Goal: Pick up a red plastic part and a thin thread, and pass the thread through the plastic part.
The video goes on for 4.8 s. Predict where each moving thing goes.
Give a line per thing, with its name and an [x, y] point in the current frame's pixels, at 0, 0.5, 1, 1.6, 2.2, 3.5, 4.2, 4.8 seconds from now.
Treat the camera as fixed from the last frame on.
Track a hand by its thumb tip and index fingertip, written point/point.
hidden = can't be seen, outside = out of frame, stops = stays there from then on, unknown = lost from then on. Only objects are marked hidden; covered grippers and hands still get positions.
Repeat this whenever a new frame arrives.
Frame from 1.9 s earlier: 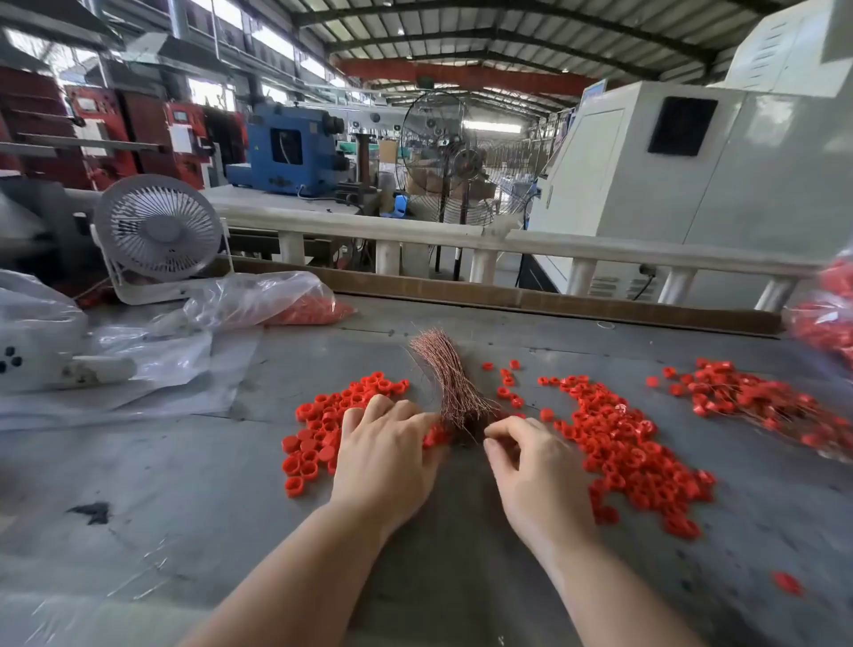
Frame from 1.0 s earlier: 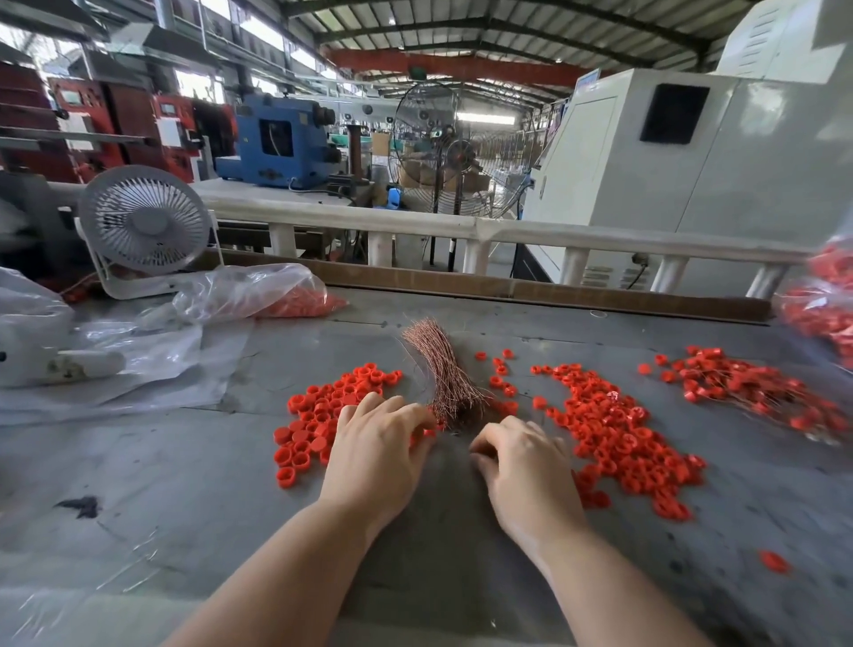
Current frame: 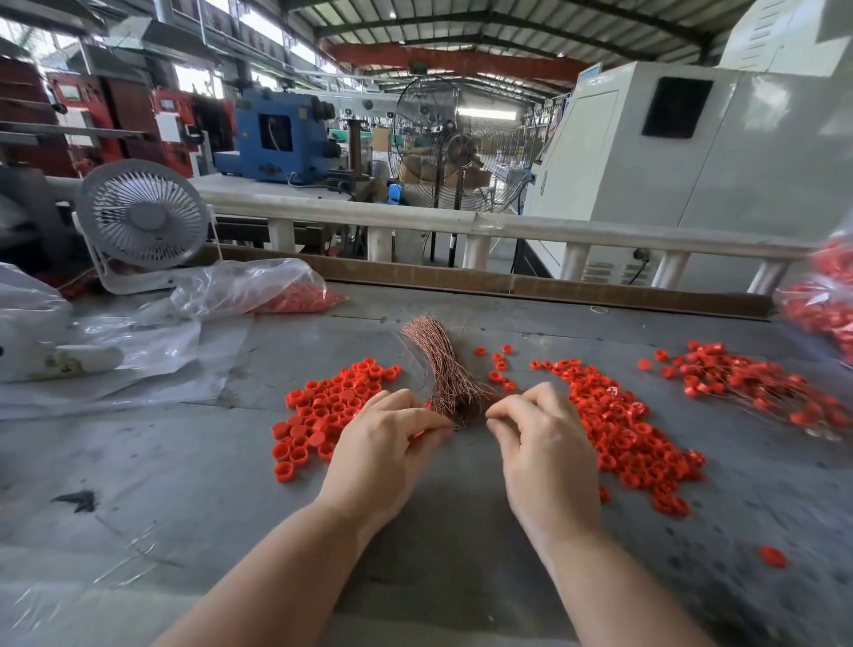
thin copper-colored thread: [471, 423] [483, 430] [491, 441] [487, 417] [485, 409] [491, 419] [521, 493] [520, 482]
left hand: [446, 433]/[452, 427] [455, 451]/[460, 446] [475, 465]/[476, 465] [445, 427]/[450, 421] [426, 412]/[429, 411] [444, 431]/[447, 429] [488, 479]/[481, 469] [479, 482]/[482, 448]
right hand: [493, 424]/[492, 422] [507, 407]/[511, 400] [497, 412]/[500, 409] [537, 390]/[542, 377] [556, 386]/[560, 382] [550, 389]/[538, 389] [538, 397]/[526, 399] [542, 401]/[529, 404]

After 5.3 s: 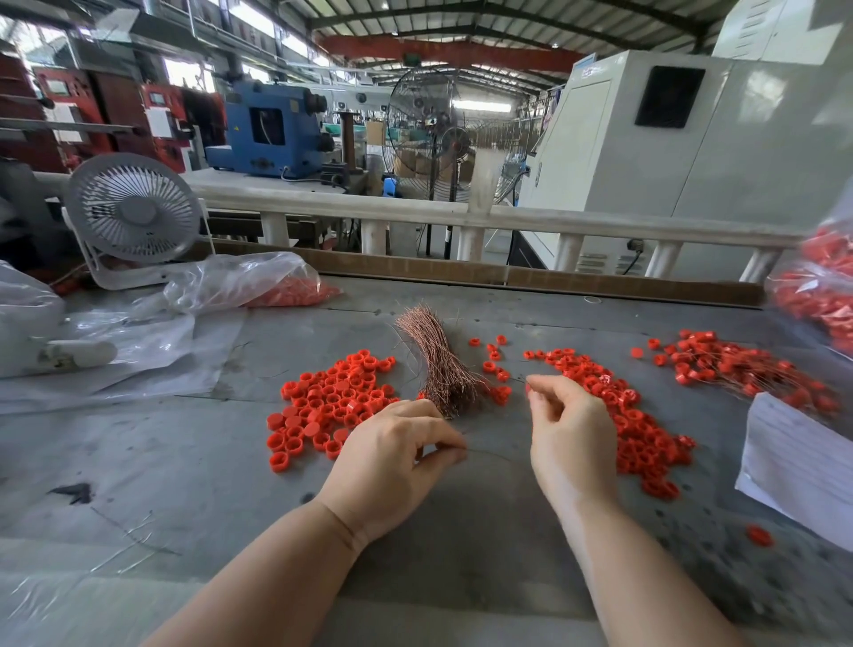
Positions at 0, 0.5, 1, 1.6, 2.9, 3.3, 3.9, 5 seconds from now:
thin copper-colored thread: [500, 456] [445, 419] [445, 422] [464, 413] [491, 387] [482, 389] [484, 387] [480, 397]
red plastic cap: hidden hidden hidden [412, 427] [458, 397] [455, 393] [458, 391] [463, 388]
left hand: [466, 451]/[468, 454] [441, 424]/[441, 424] [441, 424]/[438, 428] [430, 416]/[426, 396] [462, 411]/[468, 389] [459, 408]/[460, 380] [458, 403]/[466, 377] [461, 403]/[477, 377]
right hand: [532, 394]/[519, 382] [460, 425]/[445, 418] [457, 423]/[443, 425] [478, 414]/[465, 416] [503, 388]/[491, 387] [491, 391]/[479, 388] [491, 390]/[479, 388] [478, 394]/[472, 393]

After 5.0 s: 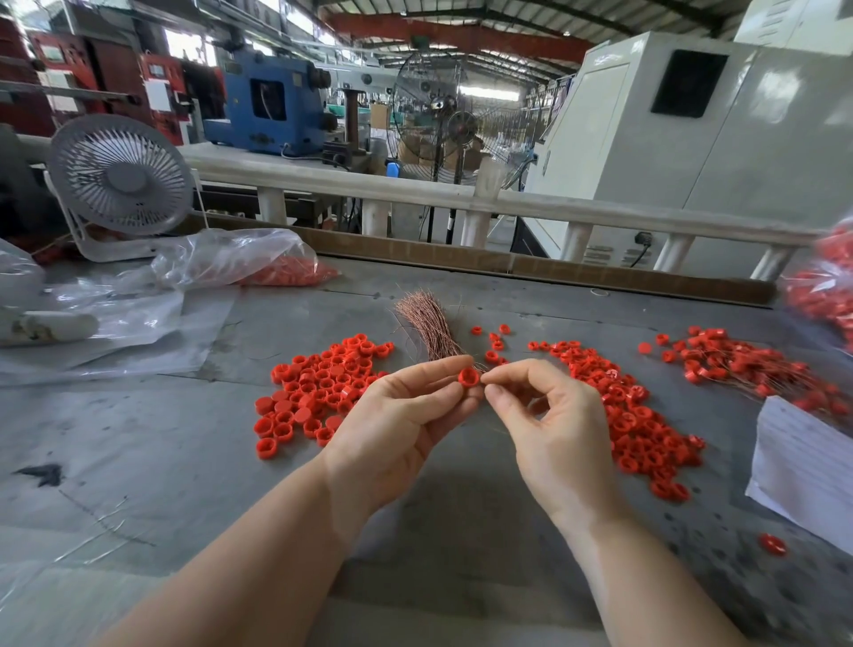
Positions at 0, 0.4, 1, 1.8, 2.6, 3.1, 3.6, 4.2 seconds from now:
thin copper-colored thread: [485, 388] [487, 415] [488, 420] [492, 429] [486, 432] stops

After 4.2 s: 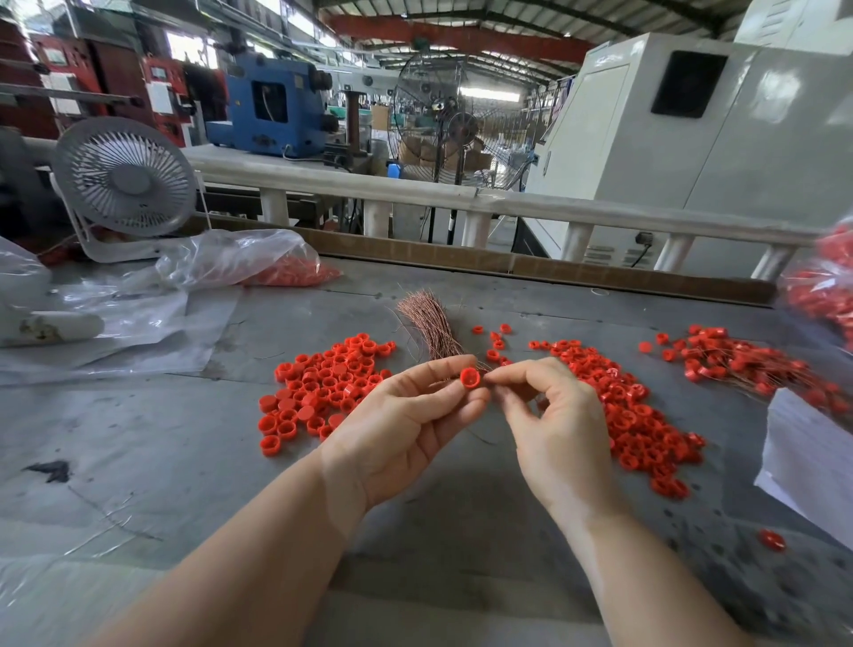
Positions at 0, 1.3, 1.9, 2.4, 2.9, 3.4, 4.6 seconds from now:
thin copper-colored thread: [485, 434] [482, 385] [476, 384] [476, 392] [482, 398] [484, 401] hidden
red plastic cap: [469, 378] [458, 365] [446, 357] [461, 377] [470, 388] [472, 390] [471, 373]
red plastic insert: hidden hidden hidden hidden hidden [518, 411] [485, 371]
left hand: [465, 392]/[482, 367] [458, 379]/[473, 360] [450, 367]/[460, 353] [464, 385]/[472, 375] [471, 394]/[480, 384] [474, 395]/[484, 386] [468, 380]/[488, 364]
right hand: [489, 386]/[478, 380] [491, 388]/[476, 381] [495, 392]/[480, 384] [586, 412]/[567, 388] [580, 412]/[541, 383] [537, 398]/[518, 372] [479, 377]/[479, 350]

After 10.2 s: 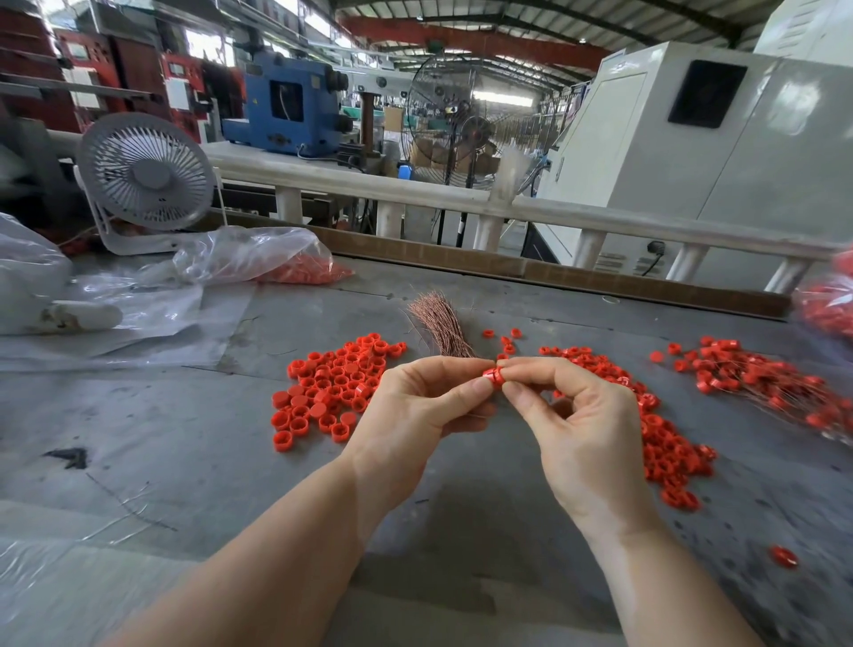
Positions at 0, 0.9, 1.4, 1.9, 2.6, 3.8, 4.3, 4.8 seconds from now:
left hand: [492, 391]/[502, 370] [490, 390]/[501, 375] [489, 390]/[504, 380] [494, 389]/[505, 377] [489, 383]/[509, 377] [493, 387]/[506, 368] [491, 391]/[501, 379] [501, 390]/[515, 387]
right hand: [499, 380]/[495, 374] [496, 390]/[492, 390] [494, 386]/[492, 385] [497, 386]/[492, 383] [499, 384]/[491, 379] [495, 383]/[493, 368] [487, 396]/[478, 372] [487, 396]/[482, 368]

